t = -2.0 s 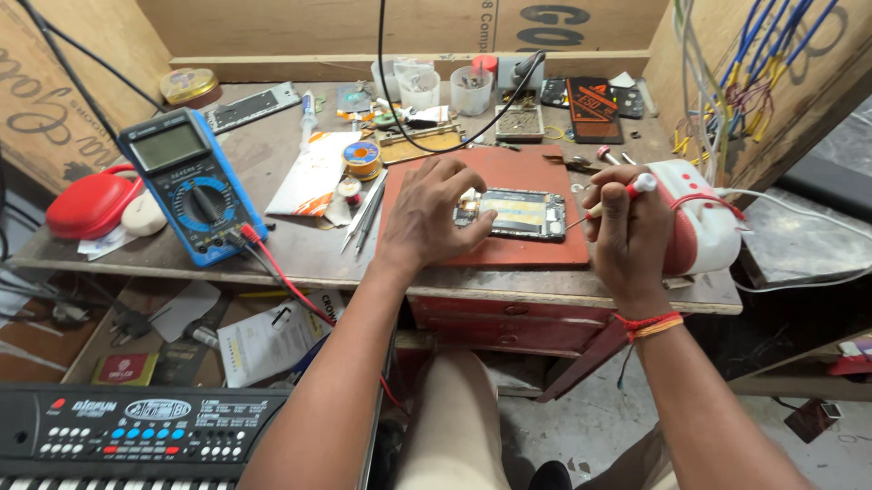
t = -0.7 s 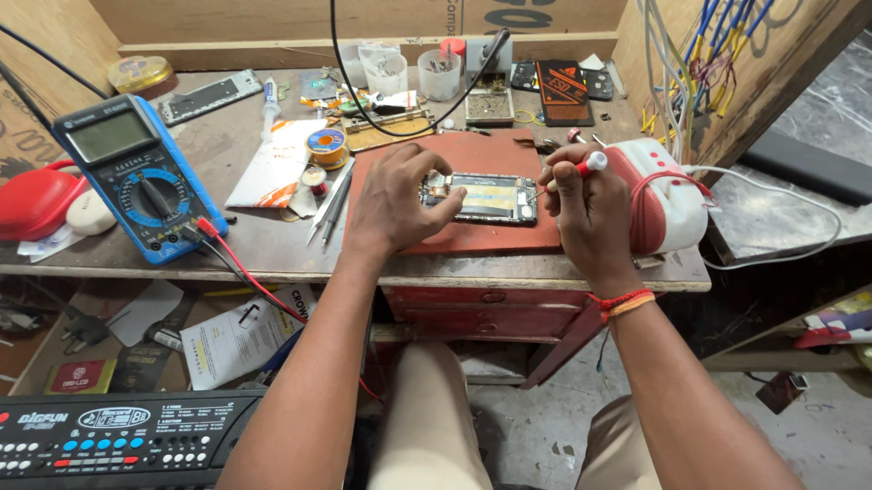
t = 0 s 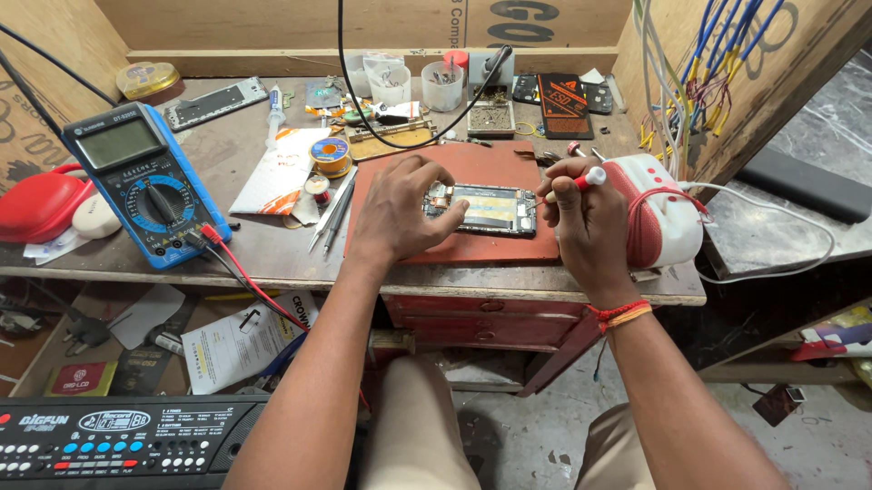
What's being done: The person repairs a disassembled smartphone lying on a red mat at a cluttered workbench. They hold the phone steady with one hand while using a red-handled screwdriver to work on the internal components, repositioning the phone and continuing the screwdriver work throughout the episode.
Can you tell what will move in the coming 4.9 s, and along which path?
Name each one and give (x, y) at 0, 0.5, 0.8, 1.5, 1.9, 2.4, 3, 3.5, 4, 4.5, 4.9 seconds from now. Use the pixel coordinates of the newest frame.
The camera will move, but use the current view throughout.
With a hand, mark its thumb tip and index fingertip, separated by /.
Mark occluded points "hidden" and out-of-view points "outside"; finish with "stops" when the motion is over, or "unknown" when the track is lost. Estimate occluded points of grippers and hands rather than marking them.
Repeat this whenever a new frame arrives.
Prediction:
disassembled smartphone: (480, 210) (486, 223) (498, 221) (513, 233) (534, 233) (546, 232) (543, 240) (519, 244) (512, 244) (506, 243) (503, 237)
red-handled screwdriver: (572, 188) (588, 205) (604, 203) (623, 216) (650, 215) (665, 215) (652, 215) (603, 215) (594, 220) (594, 227) (597, 227)
left hand: (460, 205)/(445, 188) (466, 219)/(449, 200) (476, 219)/(459, 201) (494, 230)/(475, 214) (515, 228)/(496, 213) (526, 229)/(506, 212) (527, 262)/(517, 208) (499, 269)/(495, 217) (486, 268)/(489, 216) (472, 254)/(473, 206) (468, 245)/(467, 202)
right hand: (559, 176)/(550, 182) (573, 193)/(563, 196) (590, 191)/(577, 196) (610, 210)/(595, 209) (639, 208)/(618, 208) (654, 206)/(632, 208) (636, 204)/(632, 200) (592, 210)/(590, 203) (580, 214)/(576, 205) (579, 221)/(573, 213) (584, 219)/(572, 215)

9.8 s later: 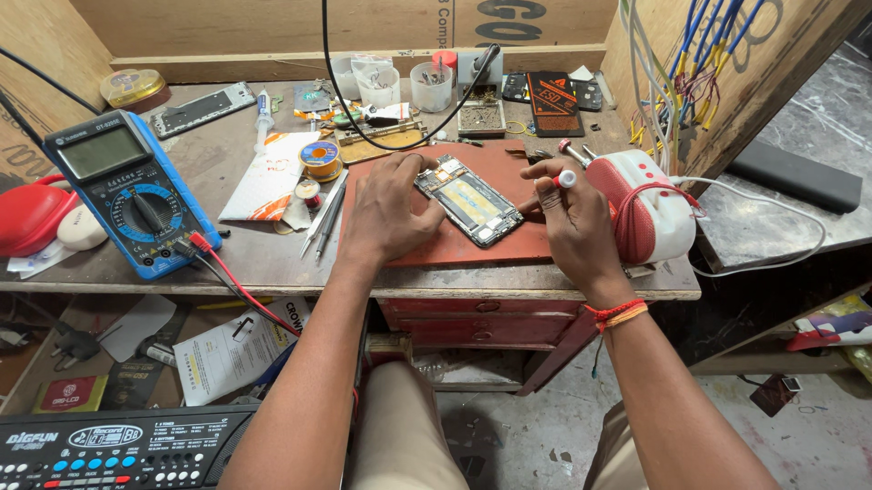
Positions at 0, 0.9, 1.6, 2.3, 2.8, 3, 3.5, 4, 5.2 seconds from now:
disassembled smartphone: (469, 200) (463, 205) (446, 178) (451, 64) (437, 67) (440, 66) (439, 65) stops
red-handled screwdriver: (555, 182) (558, 192) (534, 160) (530, 47) (517, 40) (530, 27) (520, 22) (512, 8) outside
left hand: (436, 205)/(430, 166) (429, 205)/(425, 192) (404, 183)/(412, 180) (413, 72)/(416, 61) (415, 74)/(408, 52) (417, 68)/(404, 36) (415, 67)/(397, 34) (410, 57)/(396, 30) (429, 78)/(394, 21)
right hand: (540, 175)/(531, 177) (560, 177)/(542, 178) (531, 144)/(518, 153) (524, 37)/(516, 45) (506, 38)/(512, 23) (516, 26)/outside (506, 31)/outside (500, 14)/outside (483, 19)/outside

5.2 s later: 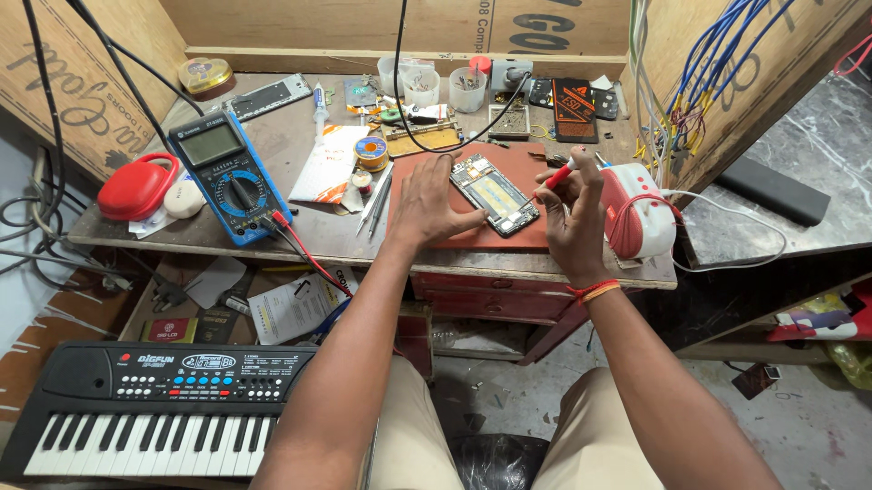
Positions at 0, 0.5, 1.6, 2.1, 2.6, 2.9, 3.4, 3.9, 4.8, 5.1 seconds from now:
red-handled screwdriver: (555, 178) (535, 179) (528, 183) (528, 186) (540, 181) (540, 181) (530, 184) stops
left hand: (484, 214)/(456, 155) (481, 210)/(458, 158) (471, 214)/(481, 202) (474, 213)/(481, 204) (471, 214)/(480, 206) (471, 217)/(482, 204) (454, 199)/(461, 178) stops
right hand: (541, 188)/(573, 151) (526, 185)/(555, 145) (516, 193)/(544, 148) (517, 195)/(544, 155) (529, 188)/(561, 150) (529, 187)/(560, 149) (518, 191)/(544, 151) stops

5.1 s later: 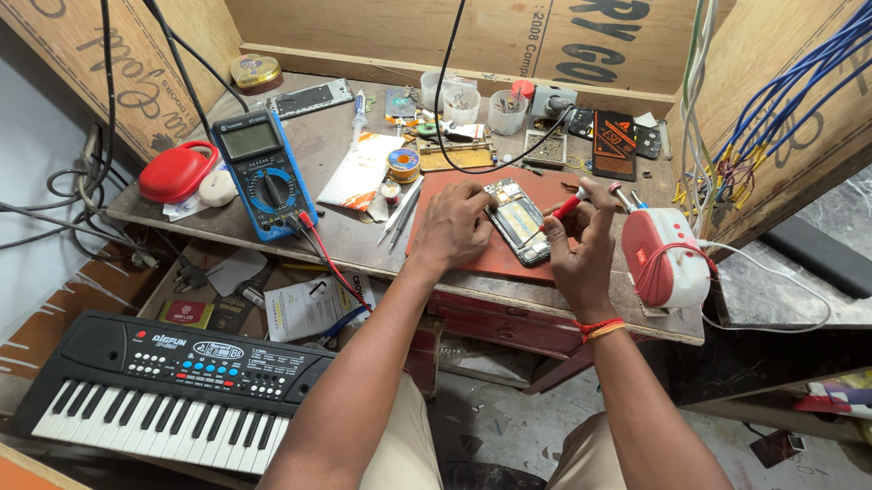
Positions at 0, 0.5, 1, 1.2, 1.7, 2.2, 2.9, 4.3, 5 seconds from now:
disassembled smartphone: (520, 222) (520, 222) (516, 222) (515, 221) (513, 224) (515, 224) (515, 224) (531, 221) (540, 219)
red-handled screwdriver: (560, 211) (559, 212) (556, 213) (556, 213) (556, 216) (557, 216) (557, 217) (605, 213) (601, 211)
left hand: (481, 219)/(490, 205) (481, 218)/(492, 202) (474, 216)/(481, 196) (477, 217)/(479, 191) (478, 220)/(478, 187) (491, 225)/(478, 188) (496, 240)/(482, 193) (515, 236)/(500, 188) (524, 234)/(508, 186)
right hand: (549, 217)/(581, 180) (548, 218)/(581, 180) (547, 217)/(579, 181) (547, 217)/(580, 181) (548, 219)/(579, 184) (552, 218)/(583, 183) (550, 219)/(581, 184) (602, 212)/(631, 178) (591, 212)/(620, 178)

